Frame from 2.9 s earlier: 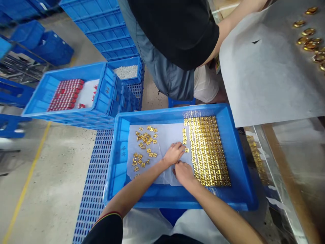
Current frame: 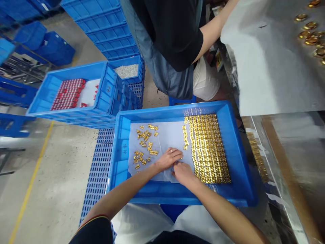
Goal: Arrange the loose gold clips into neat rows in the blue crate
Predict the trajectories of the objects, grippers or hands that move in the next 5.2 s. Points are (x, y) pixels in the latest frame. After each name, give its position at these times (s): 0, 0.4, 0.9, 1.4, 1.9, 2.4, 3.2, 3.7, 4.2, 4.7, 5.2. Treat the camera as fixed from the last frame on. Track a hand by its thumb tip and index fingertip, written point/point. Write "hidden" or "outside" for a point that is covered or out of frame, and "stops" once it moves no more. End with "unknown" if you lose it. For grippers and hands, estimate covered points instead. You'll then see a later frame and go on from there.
gold clip: (180, 160) (187, 158) (185, 152) (185, 150) stops
gold clip: hidden hidden hidden (156, 153) (170, 152) (177, 157) (183, 159) (185, 159) stops
left hand: (178, 158)/(181, 157) (184, 160)/(188, 158) (186, 155)/(184, 152) (157, 154)/(154, 150) (173, 160)/(174, 161) (176, 161)/(178, 152) (179, 161)/(184, 157) (184, 164)/(185, 156) (183, 134)/(180, 125) (189, 131)/(186, 123) (187, 127)/(184, 122)
right hand: (172, 172)/(175, 169) (171, 178)/(175, 176) (172, 175)/(175, 174) (172, 174)/(173, 171) (171, 175)/(173, 171) (180, 162)/(179, 159) (185, 166)/(184, 168) (179, 175)/(180, 174) (172, 180)/(175, 168) (176, 176)/(178, 164) (177, 175)/(178, 165)

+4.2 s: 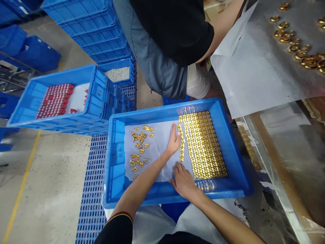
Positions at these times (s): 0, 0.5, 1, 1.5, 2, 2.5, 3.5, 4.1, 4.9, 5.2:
left hand: (179, 132)/(175, 123) (184, 128)/(181, 121) (182, 125)/(179, 120) (178, 122)/(177, 117) (177, 122)/(175, 117) (183, 129)/(180, 123) (175, 138)/(176, 136) (182, 137)/(183, 136) (180, 137)/(181, 137) (180, 141)/(180, 141)
right hand: (171, 179)/(173, 167) (174, 174)/(176, 162) (176, 174)/(176, 163) (177, 173)/(177, 164) (177, 172)/(177, 164) (178, 172)/(178, 164) stops

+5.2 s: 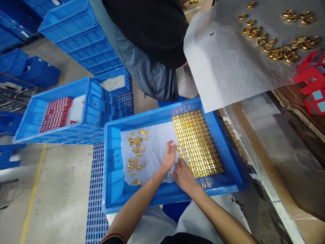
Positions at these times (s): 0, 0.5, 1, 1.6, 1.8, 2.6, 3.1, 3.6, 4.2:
gold clip: hidden hidden hidden hidden hidden hidden (156, 153) (163, 154) (164, 157)
left hand: (172, 142)/(174, 142) (173, 143)/(174, 145) (173, 147)/(175, 149) (175, 147)/(178, 148) (175, 148)/(177, 150) (133, 151)/(133, 145) (151, 150)/(151, 148) (149, 144)/(148, 137) (146, 152)/(146, 143)
right hand: (174, 170)/(175, 164) (174, 169)/(175, 165) (174, 169)/(175, 165) (176, 168)/(176, 164) (176, 168)/(176, 163) (171, 169)/(172, 168) (171, 170)/(171, 169) (170, 169)/(169, 167) (165, 160)/(164, 158)

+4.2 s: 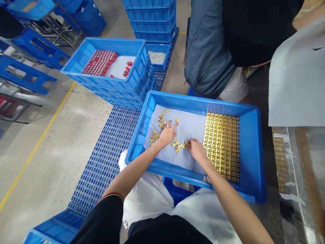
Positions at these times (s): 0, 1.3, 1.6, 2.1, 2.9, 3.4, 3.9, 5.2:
gold clip: (187, 144) (192, 160) (192, 160) (193, 161) (193, 161) (193, 161) (193, 161) (201, 164)
gold clip: hidden (186, 144) (186, 144) (187, 148) (195, 151) (196, 156) (198, 158) (201, 157)
left hand: (174, 132)/(177, 124) (185, 164)/(188, 163) (189, 165)/(189, 163) (192, 151)/(189, 149) (192, 162)/(200, 156) (194, 165)/(199, 162) (196, 156)/(199, 156) (198, 162)/(197, 161)
right hand: (189, 146)/(188, 144) (216, 176)/(212, 173) (216, 177)/(212, 172) (217, 177)/(211, 173) (216, 177)/(211, 173) (219, 178)/(215, 175) (221, 178)/(216, 175) (190, 167)/(194, 172)

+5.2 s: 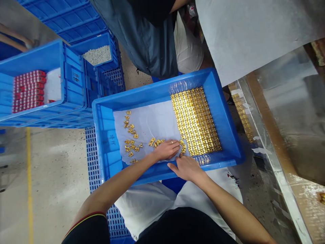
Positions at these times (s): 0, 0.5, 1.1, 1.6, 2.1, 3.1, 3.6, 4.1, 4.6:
gold clip: hidden (161, 142) (161, 142) (161, 142) (164, 143) (184, 155) (185, 154) hidden hidden
left hand: (178, 151)/(178, 150) (180, 147)/(182, 146) (182, 158)/(182, 158) (182, 158)/(182, 157) (166, 146)/(164, 144) (182, 156)/(180, 155) (185, 154)/(183, 154) (147, 142)/(150, 137) (147, 146)/(150, 141)
right hand: (168, 163)/(177, 163) (171, 160)/(179, 162) (179, 164)/(185, 163) (179, 169)/(184, 165) (183, 168)/(182, 166) (186, 168)/(182, 167) (186, 168)/(182, 167) (174, 157)/(171, 158) (156, 140)/(151, 141)

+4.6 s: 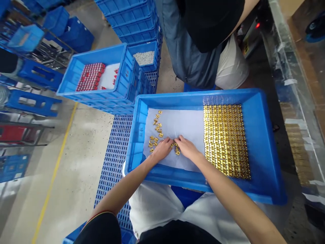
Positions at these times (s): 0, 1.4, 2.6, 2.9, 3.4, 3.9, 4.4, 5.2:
gold clip: (177, 151) (177, 151) (183, 152) (184, 154) (184, 146) (184, 138) (185, 142) (186, 142)
gold clip: (176, 144) (175, 143) (179, 139) (180, 141) (183, 141) (183, 135) (185, 137) (186, 135)
left hand: (170, 147)/(173, 144) (168, 147)/(170, 143) (177, 145)/(179, 139) (178, 144)/(181, 140) (180, 144)/(182, 140) (183, 145)/(183, 137) (182, 147)/(186, 135) (183, 146)/(190, 138)
right hand: (181, 145)/(175, 144) (180, 140)/(178, 141) (182, 148)/(183, 142) (182, 152)/(183, 148) (189, 136)/(185, 135) (187, 136)/(180, 134) (191, 141)/(188, 140) (194, 142)/(192, 141)

